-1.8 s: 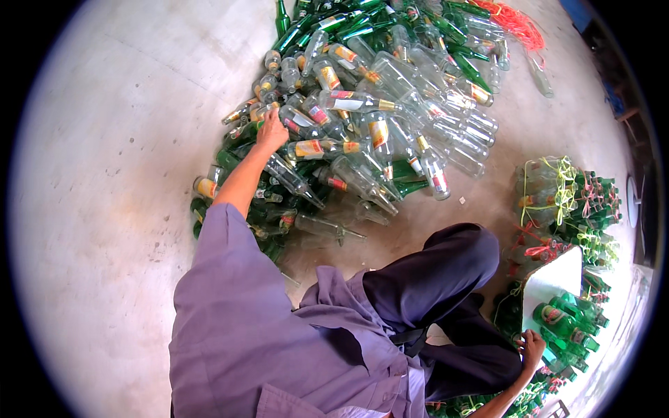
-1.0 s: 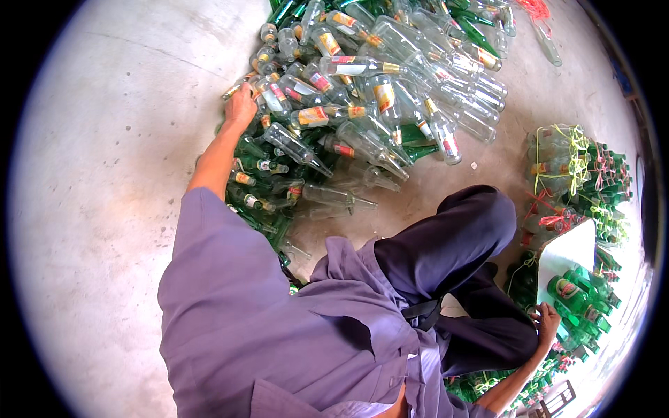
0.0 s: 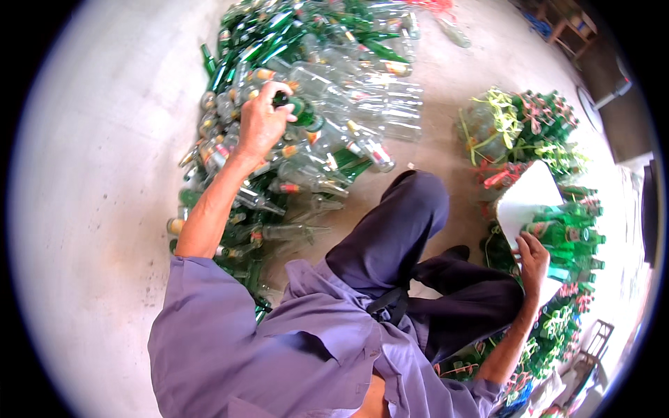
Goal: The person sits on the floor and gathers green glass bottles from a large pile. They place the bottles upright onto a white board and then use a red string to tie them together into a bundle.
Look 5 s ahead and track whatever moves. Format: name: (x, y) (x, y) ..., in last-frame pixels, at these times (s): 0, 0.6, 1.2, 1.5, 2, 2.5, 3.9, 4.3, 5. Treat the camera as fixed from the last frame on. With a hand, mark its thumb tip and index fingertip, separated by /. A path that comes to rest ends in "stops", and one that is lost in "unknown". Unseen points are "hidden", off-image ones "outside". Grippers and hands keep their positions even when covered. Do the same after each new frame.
dark green glass bottle: (298, 111) (519, 225) (531, 271) (551, 269) (553, 263) stops
left hand: (289, 107)/(291, 94) (521, 222)/(536, 216) (488, 201)/(498, 188) (381, 179)/(385, 173) (328, 250)/(330, 251) (310, 276)/(310, 273) (298, 240)/(301, 221) (304, 251)/(304, 231) (313, 266)/(313, 254)
right hand: (522, 240)/(522, 234) (504, 233)/(529, 215) (536, 269)/(539, 275) (557, 268)/(560, 271) (563, 263)/(566, 266) (547, 279)/(544, 285) (534, 262)/(533, 263) (533, 260)/(532, 262) (530, 244)/(528, 245)

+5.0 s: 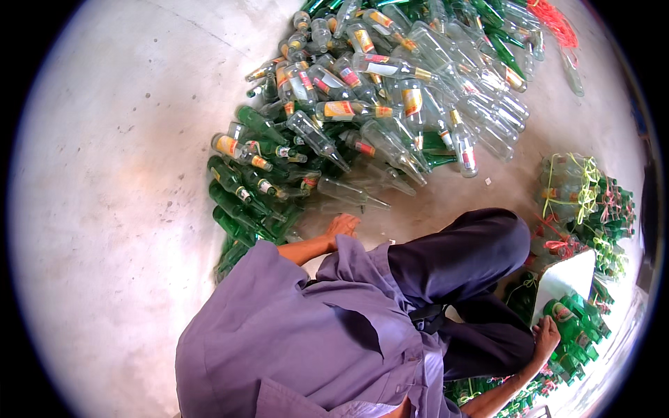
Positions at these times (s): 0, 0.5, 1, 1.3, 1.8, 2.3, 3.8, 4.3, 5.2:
green glass bottle with white neck label: (228, 179) (228, 179) (224, 172) (226, 171) (220, 176) (246, 130) (506, 274) (487, 279) (487, 282)
left hand: (354, 234)/(359, 221) (289, 178)/(287, 168) (239, 180)/(225, 180) (241, 178)/(230, 182) (233, 176)/(232, 177) (262, 148)/(254, 147) (504, 283)/(502, 287) (465, 276)/(474, 268) (287, 143)/(288, 140)
right hand: (547, 317)/(545, 316) (547, 316)/(545, 314) (547, 319)/(545, 317) (547, 321)/(545, 320) (547, 320)/(545, 318) (546, 324)/(546, 320) (510, 293)/(510, 291) (498, 279)/(495, 282) (492, 280)/(493, 281)

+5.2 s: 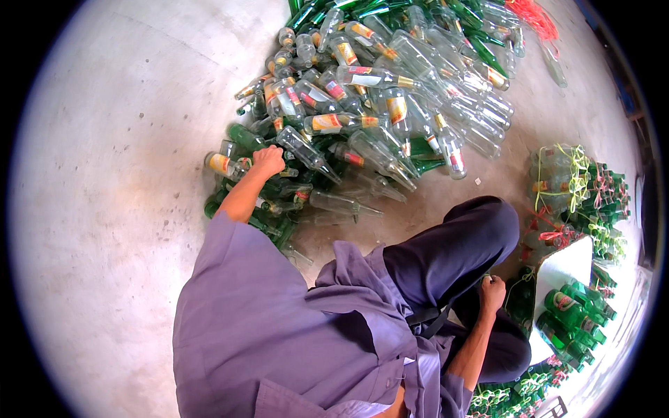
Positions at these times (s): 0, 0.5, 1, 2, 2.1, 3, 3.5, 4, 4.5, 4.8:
green glass bottle with white neck label: (485, 280) (485, 277) (479, 275) (478, 277) (480, 278) (493, 294) (497, 289) (498, 290) (501, 295) (501, 296)
dusty green glass bottle: (249, 139) (239, 137) (242, 130) (500, 161) (518, 172) (510, 289) (508, 274) stops
left hand: (277, 160)/(278, 156) (253, 148)/(254, 142) (226, 122)/(228, 117) (484, 107)/(494, 105) (505, 116)/(515, 115) (508, 279)/(513, 282) (509, 267)/(512, 268) (503, 266)/(510, 263) (512, 274)/(517, 269) (561, 288)/(555, 284)
right hand: (489, 277)/(491, 279) (488, 275)/(490, 277) (486, 273)/(488, 275) (490, 282)/(487, 287) (491, 285)/(488, 289) (497, 301)/(496, 302) (502, 295)/(498, 297) (501, 293)/(500, 298) (507, 307)/(504, 310) (531, 307)/(531, 304)

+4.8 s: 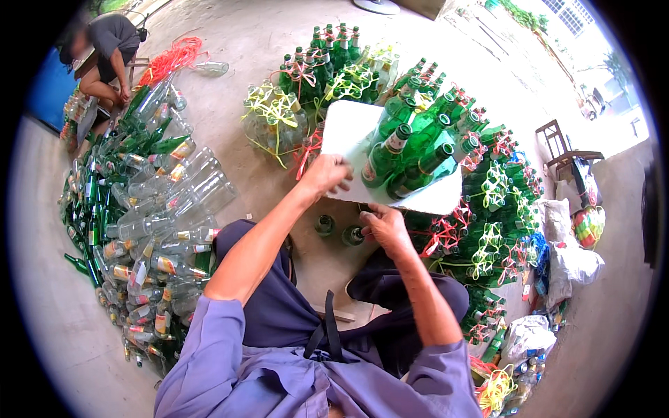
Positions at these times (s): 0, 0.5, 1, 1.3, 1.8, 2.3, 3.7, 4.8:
left hand: (353, 170)/(352, 173) (352, 152)/(350, 154) (355, 143)/(350, 143) (366, 137)/(365, 141) (362, 171)/(373, 161) (368, 168)/(370, 159) (381, 100)/(391, 112) (385, 169)/(377, 142)
right hand: (363, 213)/(369, 205) (376, 211)/(378, 206) (391, 200)/(389, 205) (392, 197)/(393, 206) (391, 197)/(394, 209) (390, 194)/(392, 209) (365, 179)/(363, 184) (382, 197)/(379, 201)

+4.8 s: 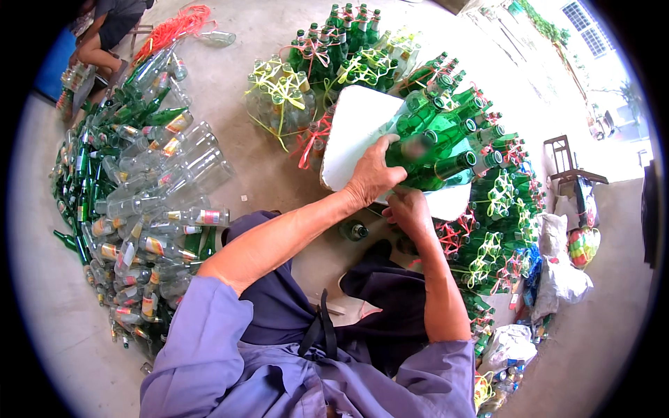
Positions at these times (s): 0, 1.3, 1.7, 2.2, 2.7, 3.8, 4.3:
pale green bottle with neck label: (422, 102) (398, 102) (386, 98) (383, 97) (382, 88) stops
bright green glass bottle: (417, 121) (417, 121) (417, 121) (417, 121) (409, 128) (382, 121) (381, 120)
left hand: (401, 170)/(395, 139) (418, 175)/(402, 145) (417, 176)/(401, 145) (416, 177)/(400, 145) (411, 177)/(398, 146) (406, 175)/(389, 149) (405, 174)/(388, 148)
right hand: (392, 197)/(387, 199) (426, 74)/(442, 73) (409, 74)/(425, 70) (405, 72)/(420, 71) (425, 107)/(441, 101) (402, 104)/(421, 106) (402, 98)/(419, 102)

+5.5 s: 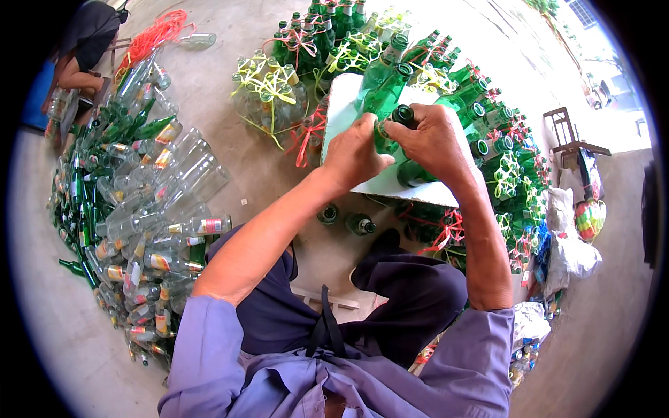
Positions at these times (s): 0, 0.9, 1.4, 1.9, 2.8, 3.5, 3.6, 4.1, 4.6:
green bottle with red and white labels: (390, 131) (379, 135) (379, 135) (386, 136) (369, 135) (365, 130) (365, 129) (366, 129) (371, 128)
left hand: (385, 153)/(374, 128) (370, 168)/(358, 133) (368, 166)/(358, 131) (367, 167)/(356, 130) (360, 162)/(355, 114) (355, 163)/(354, 117) (355, 162)/(353, 116) (364, 162)/(358, 118) (337, 155)/(336, 137)
right hand: (394, 128)/(405, 135) (390, 123)/(406, 132) (391, 123)/(409, 134) (378, 162)/(399, 130) (359, 152)/(379, 117) (355, 154)/(377, 117) (356, 153)/(377, 115) (363, 159)/(375, 138) (429, 170)/(426, 170)

